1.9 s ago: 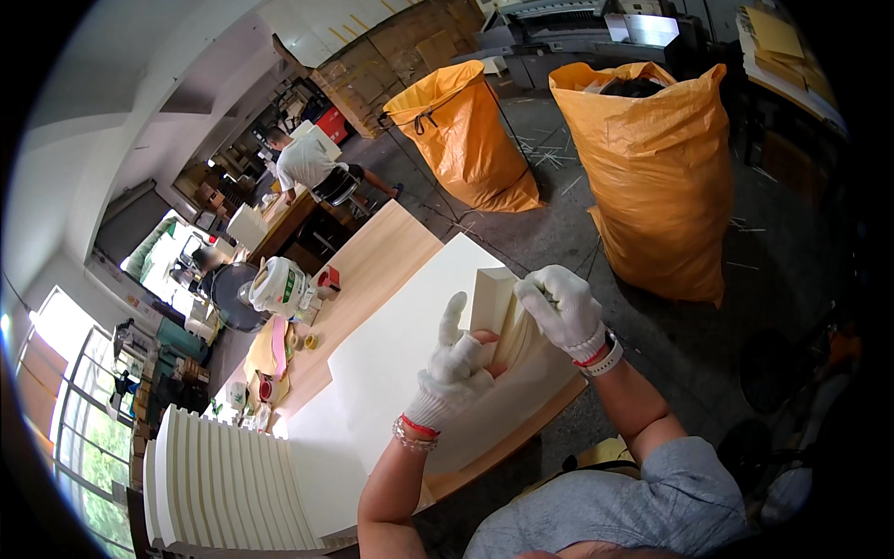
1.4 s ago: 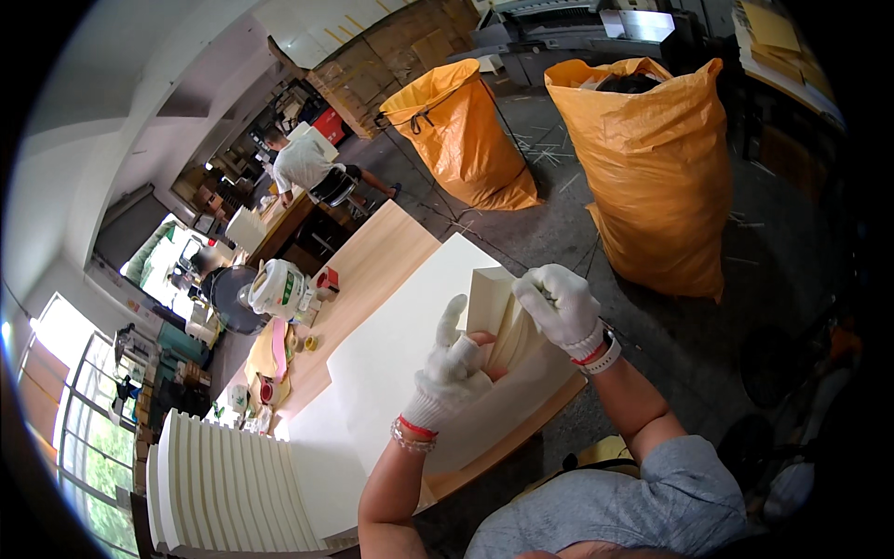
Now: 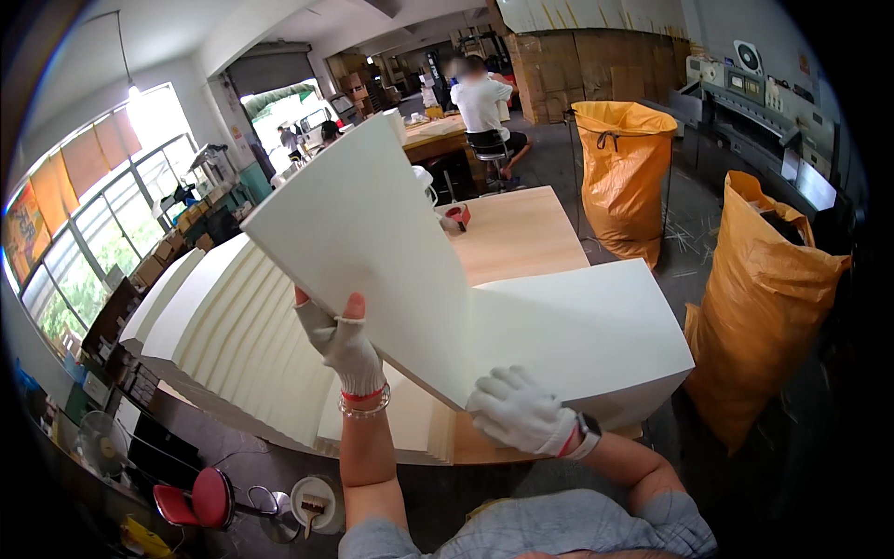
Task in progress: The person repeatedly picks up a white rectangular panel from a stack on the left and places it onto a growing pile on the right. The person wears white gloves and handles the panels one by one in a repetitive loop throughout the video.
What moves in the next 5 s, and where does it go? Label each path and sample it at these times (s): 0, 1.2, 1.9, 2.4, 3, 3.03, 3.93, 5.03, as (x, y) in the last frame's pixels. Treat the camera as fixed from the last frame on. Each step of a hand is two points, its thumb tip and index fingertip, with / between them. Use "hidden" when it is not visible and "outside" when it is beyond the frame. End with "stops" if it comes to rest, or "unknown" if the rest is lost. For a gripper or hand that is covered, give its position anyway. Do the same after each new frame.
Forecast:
batch of white paper sheets: (374, 254) (377, 255) (381, 367) stops
batch of white paper sheets: (576, 330) (576, 330) (576, 330) (576, 330) (576, 330) (576, 330) (564, 328) (558, 323)
left hand: (356, 296)/(307, 264) (433, 319)/(403, 284) (336, 437)/(329, 419) (324, 447)/(328, 429) (330, 431)/(314, 406) (339, 427)/(324, 401) (612, 366)/(611, 359) (610, 375)/(628, 343)
right hand: (485, 418)/(487, 400) (429, 409)/(432, 378) (413, 457)/(424, 432) (421, 456)/(423, 433) (530, 421)/(526, 412) (569, 400)/(568, 394) (661, 318)/(667, 321) (673, 316)/(674, 328)

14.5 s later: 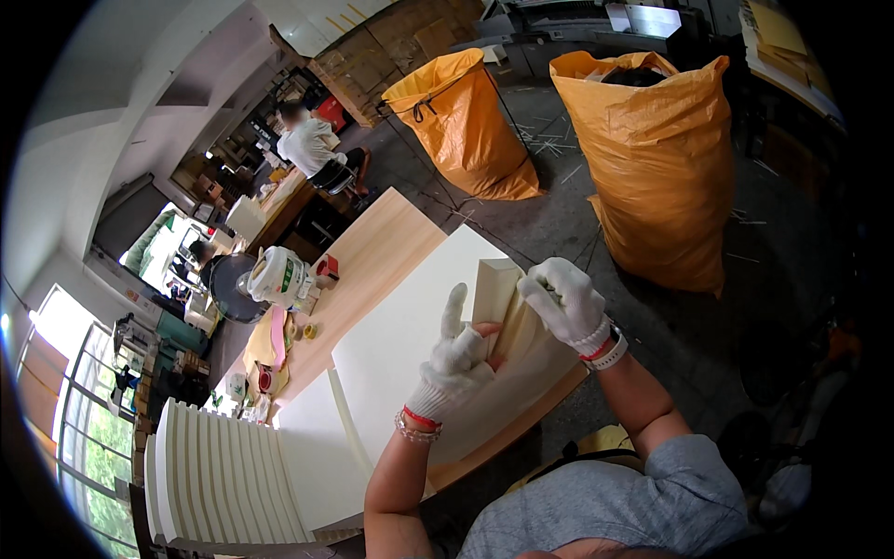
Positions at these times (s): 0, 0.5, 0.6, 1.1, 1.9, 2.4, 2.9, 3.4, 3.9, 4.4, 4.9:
batch of white paper sheets: (429, 334) (430, 334) (430, 334) (432, 333) (426, 340) (331, 353) (247, 414) (190, 439) (285, 423) (330, 448) (327, 455)
left hand: (490, 356)/(495, 330) (499, 365)/(494, 333) (497, 361)/(494, 331) (497, 363)/(498, 336) (493, 363)/(498, 331) (354, 365)/(315, 328) (238, 444)/(217, 440) (221, 456)/(198, 459) (313, 461)/(280, 439) (347, 524)/(336, 517) (336, 528)/(329, 522)
right hand: (524, 285)/(535, 286) (525, 284)/(532, 285) (526, 285)/(533, 285) (525, 282)/(532, 285) (519, 360)/(508, 344) (522, 337)/(514, 319) (404, 467)/(390, 456) (381, 478)/(356, 443) (365, 468)/(362, 443) (396, 505)/(379, 478) (397, 504)/(379, 481)

